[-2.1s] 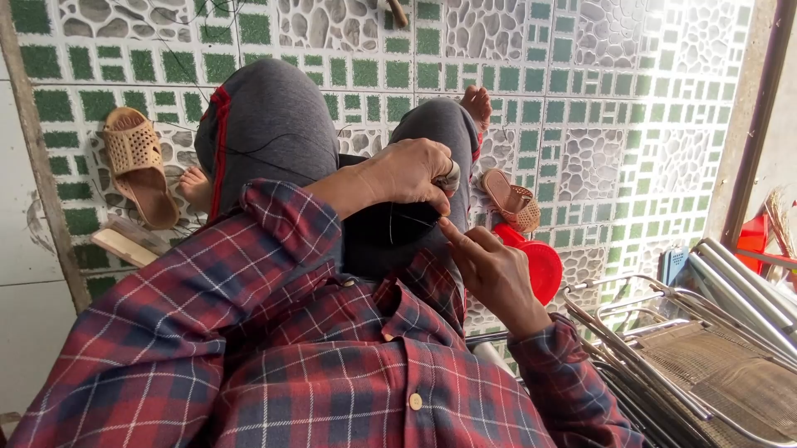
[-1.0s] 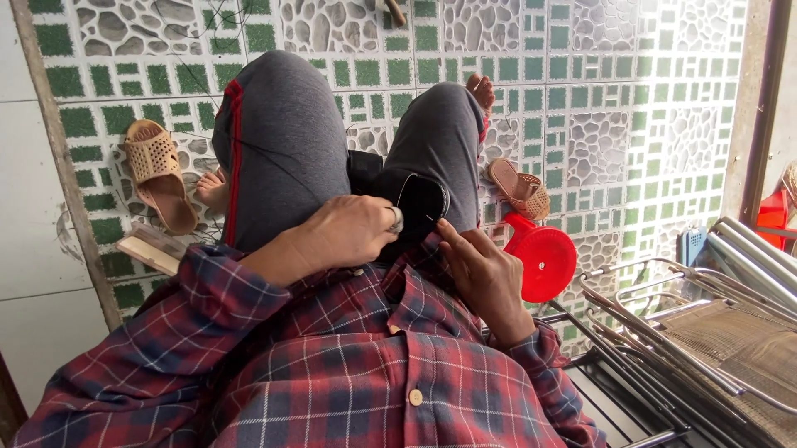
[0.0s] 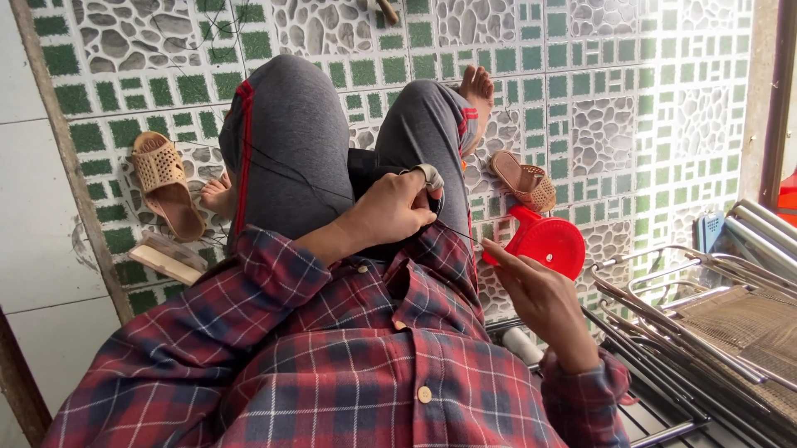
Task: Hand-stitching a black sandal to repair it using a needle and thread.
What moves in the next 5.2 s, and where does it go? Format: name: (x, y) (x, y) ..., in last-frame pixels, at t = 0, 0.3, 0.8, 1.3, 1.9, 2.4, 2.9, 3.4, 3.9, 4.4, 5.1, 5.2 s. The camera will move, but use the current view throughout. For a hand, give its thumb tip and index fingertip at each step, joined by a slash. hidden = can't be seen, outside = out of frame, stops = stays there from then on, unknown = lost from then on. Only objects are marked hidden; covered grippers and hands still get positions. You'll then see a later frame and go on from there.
black sandal: (380, 174) (408, 183) (399, 183) (399, 183) (416, 188) (409, 164) (419, 153) (427, 150) (427, 154) (424, 205) stops
wooden-handled stitching awl: (491, 253) (494, 267) (457, 265) (447, 247) (730, 248) (477, 213) (489, 188) (488, 189) (483, 196) (496, 210) (468, 234) (472, 241)
black thread: (324, 189) (325, 179) (323, 182) (322, 180) (501, 222) (299, 176) (303, 178) (304, 176) (302, 179) (415, 169) (302, 150) (305, 154)
left hand: (434, 218)/(434, 199) (420, 232)/(413, 222) (438, 242)/(425, 247) (423, 214)/(414, 227) (410, 194)/(408, 189) (432, 214)/(424, 176) (437, 197)/(432, 161) (440, 197)/(435, 160) (435, 185)/(422, 183) (402, 149)/(400, 145) (438, 110)/(447, 112) (461, 130)/(468, 130)
right hand: (498, 271)/(482, 242) (472, 278)/(479, 245) (422, 264)/(432, 258) (446, 254)/(447, 235) (758, 232)/(759, 226) (446, 216)/(460, 197) (460, 184)/(467, 185) (451, 181)/(462, 186) (450, 183)/(460, 194) (456, 199)/(468, 207) (437, 229)/(438, 218) (439, 235)/(440, 227)

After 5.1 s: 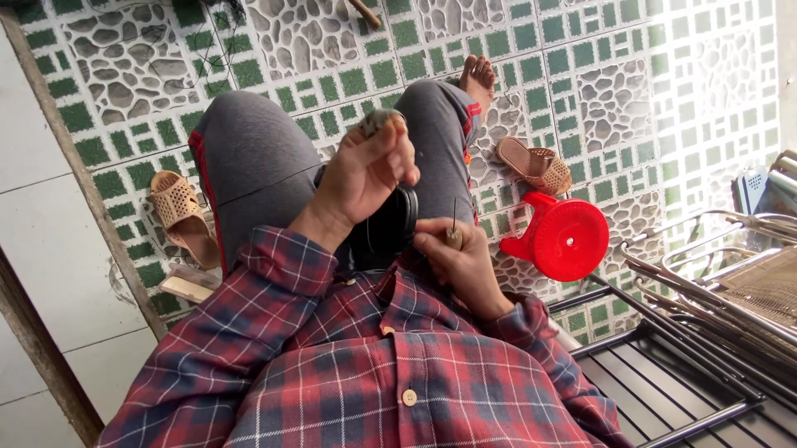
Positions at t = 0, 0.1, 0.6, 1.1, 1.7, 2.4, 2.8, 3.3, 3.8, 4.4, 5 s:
black sandal: (384, 221) (384, 221) (384, 221) (384, 221) (384, 221) (383, 196) (382, 190) (373, 191) (366, 195) (357, 194) (384, 200)
wooden-handled stitching awl: (453, 235) (460, 241) (459, 242) (480, 247) (456, 252) (452, 237) (452, 235) (448, 231) (444, 233) (436, 235) (428, 233)
black thread: (280, 182) (284, 184) (432, 181) (438, 211) (349, 197) (288, 169) (288, 169) (288, 169) (288, 169) (288, 169) (287, 202)
left hand: (394, 122)/(404, 122) (420, 138)/(428, 137) (435, 99)/(435, 118) (420, 160)/(422, 168) (141, 83)/(145, 83) (430, 244)/(438, 190) (429, 244)/(440, 189) (430, 246)/(439, 191) (431, 249)/(437, 195) (420, 242)/(426, 195) (395, 218)/(389, 218)
right hand: (422, 235)/(422, 224) (425, 241)/(426, 232) (418, 242)/(421, 234) (440, 254)/(444, 252) (446, 265)/(439, 230) (451, 253)/(439, 219) (455, 251)/(444, 221) (460, 248)/(442, 217) (457, 244)/(436, 222) (439, 241)/(426, 223) (437, 242)/(420, 221)

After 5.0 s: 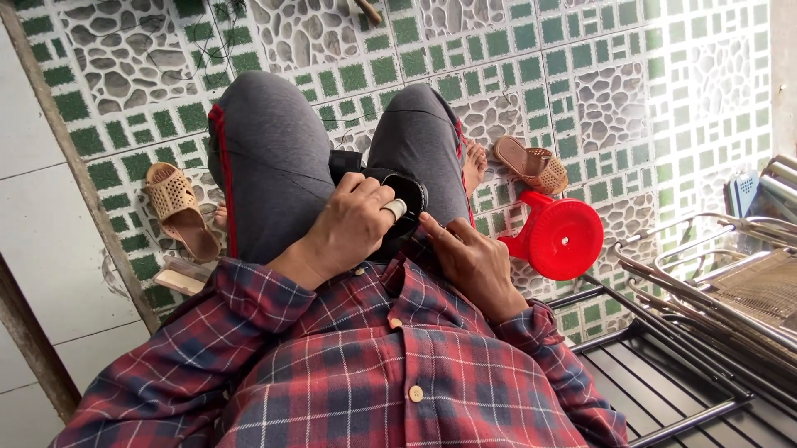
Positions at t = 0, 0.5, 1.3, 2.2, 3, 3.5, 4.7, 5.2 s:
black sandal: (386, 193) (386, 187) (371, 175) (381, 187) (384, 195) (386, 188) (368, 220) (368, 220)
wooden-handled stitching awl: (430, 228) (429, 229) (476, 247) (446, 248) (701, 203) (492, 232) (469, 234) (456, 242)
black thread: (286, 193) (293, 171) (439, 227) (416, 240) (481, 216) (431, 216) (419, 212) (323, 178)
left hand: (397, 212)/(391, 212) (401, 251)/(396, 248) (420, 214)/(412, 199) (416, 236)/(406, 239) (381, 210)/(378, 209) (403, 220)/(398, 217) (434, 185)/(429, 192) (183, 103)/(176, 105)
right hand: (438, 237)/(422, 216) (437, 237)/(421, 216) (486, 260)/(466, 232) (410, 253)/(418, 250) (709, 200)/(709, 210) (469, 228)/(476, 203) (440, 238)/(436, 237) (450, 254)/(443, 221)

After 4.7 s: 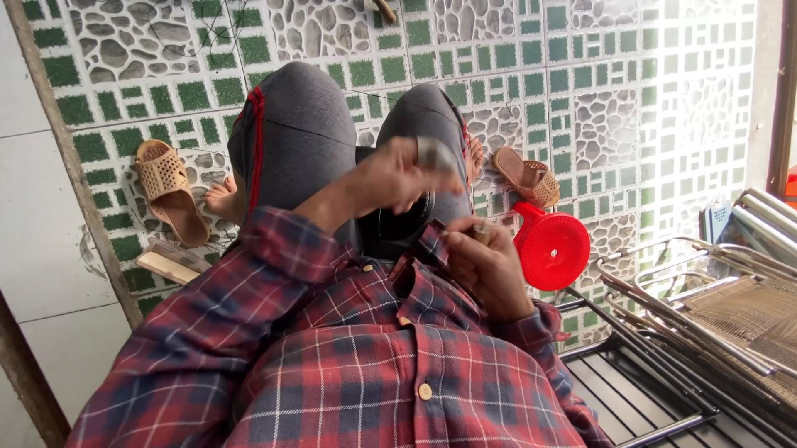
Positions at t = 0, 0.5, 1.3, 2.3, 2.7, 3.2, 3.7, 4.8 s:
black sandal: (396, 214) (396, 214) (390, 175) (378, 172) (392, 182) (383, 184) (380, 186) (386, 196)
wooden-handled stitching awl: (481, 231) (467, 239) (447, 227) (442, 227) (441, 218) (431, 225) (428, 231) (463, 239)
black thread: (436, 205) (337, 163) (300, 142) (300, 142) (302, 152) (304, 163) (305, 171) hidden
left hand: (456, 179)/(449, 186) (204, 67)/(196, 69) (428, 232)/(425, 181) (422, 230)/(424, 197) (393, 231)/(384, 233) (403, 222)/(411, 210) (400, 228)/(414, 212) (407, 233)/(410, 215)
right hand: (452, 233)/(447, 232) (459, 251)/(456, 218) (446, 240)/(436, 207) (444, 240)/(433, 216) (442, 234)/(429, 211) (434, 238)/(428, 215) (431, 245)/(425, 224) (440, 236)/(441, 233)

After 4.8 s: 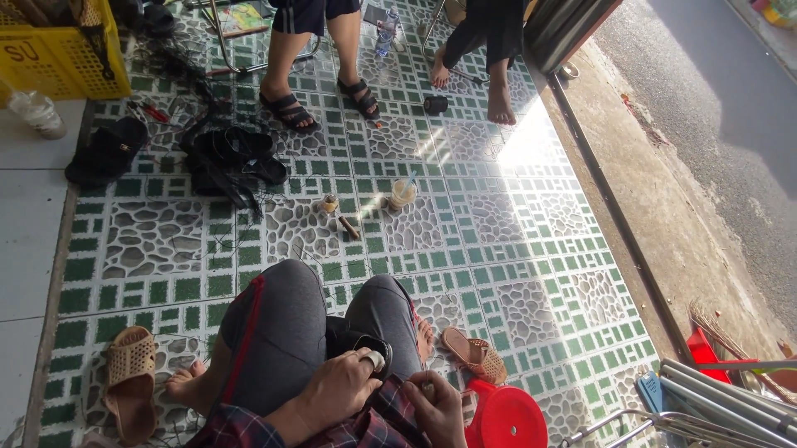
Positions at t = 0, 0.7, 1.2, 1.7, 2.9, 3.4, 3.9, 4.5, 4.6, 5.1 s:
black sandal: (359, 345) (358, 344) (356, 346) (359, 345) (365, 344) (369, 331) (370, 321) stops
wooden-handled stitching awl: (427, 389) (425, 389) (423, 391) (423, 389) (437, 376) (442, 359) (440, 358) (440, 344) (441, 342) (415, 374)
black thread: hidden hidden hidden hidden hidden hidden (407, 342) (406, 342) (408, 340) (389, 365)
left hand: (376, 385)/(378, 367) (374, 388)/(376, 362) (370, 382)/(381, 352) (376, 375)/(367, 376) (378, 378)/(373, 372) (386, 371)/(378, 367) (384, 354)/(383, 349) (383, 348)/(387, 348) (381, 346)/(386, 345) (386, 355)/(379, 362)
right hand: (406, 389)/(407, 386) (406, 391)/(407, 385) (407, 393)/(406, 391) (408, 395)/(407, 390) (424, 378)/(421, 374) (432, 363)/(430, 360) (433, 350)/(429, 344) (428, 341)/(429, 338) (428, 340)/(429, 338) (393, 377)/(396, 365)

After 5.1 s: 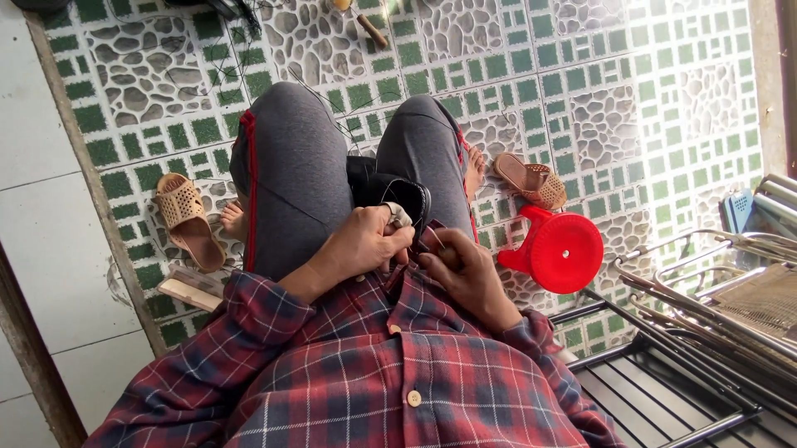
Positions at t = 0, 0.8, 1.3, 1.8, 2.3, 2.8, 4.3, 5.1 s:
black sandal: (391, 193) (383, 186) (390, 194) (386, 218) (386, 218) (386, 218) (386, 218) (384, 196)
wooden-handled stitching awl: (447, 255) (684, 212) (464, 235) (452, 230) (454, 232) (472, 233) (451, 240) (441, 231)
black thread: (415, 253) (496, 219) (427, 224) (416, 202) (429, 186) (436, 215) (307, 195) (299, 190)
left hand: (413, 235)/(405, 242) (402, 220)/(411, 203) (410, 232)/(404, 222) (381, 151)/(389, 159) (427, 112)/(429, 127) (437, 187)/(431, 191) (134, 82)/(106, 56) (421, 249)/(418, 197)
right hand: (421, 258)/(425, 245) (708, 192)/(694, 177) (438, 239)/(441, 216) (424, 233)/(427, 230) (424, 235)/(427, 236) (445, 241)/(444, 241) (443, 249)/(430, 219) (451, 246)/(432, 218)

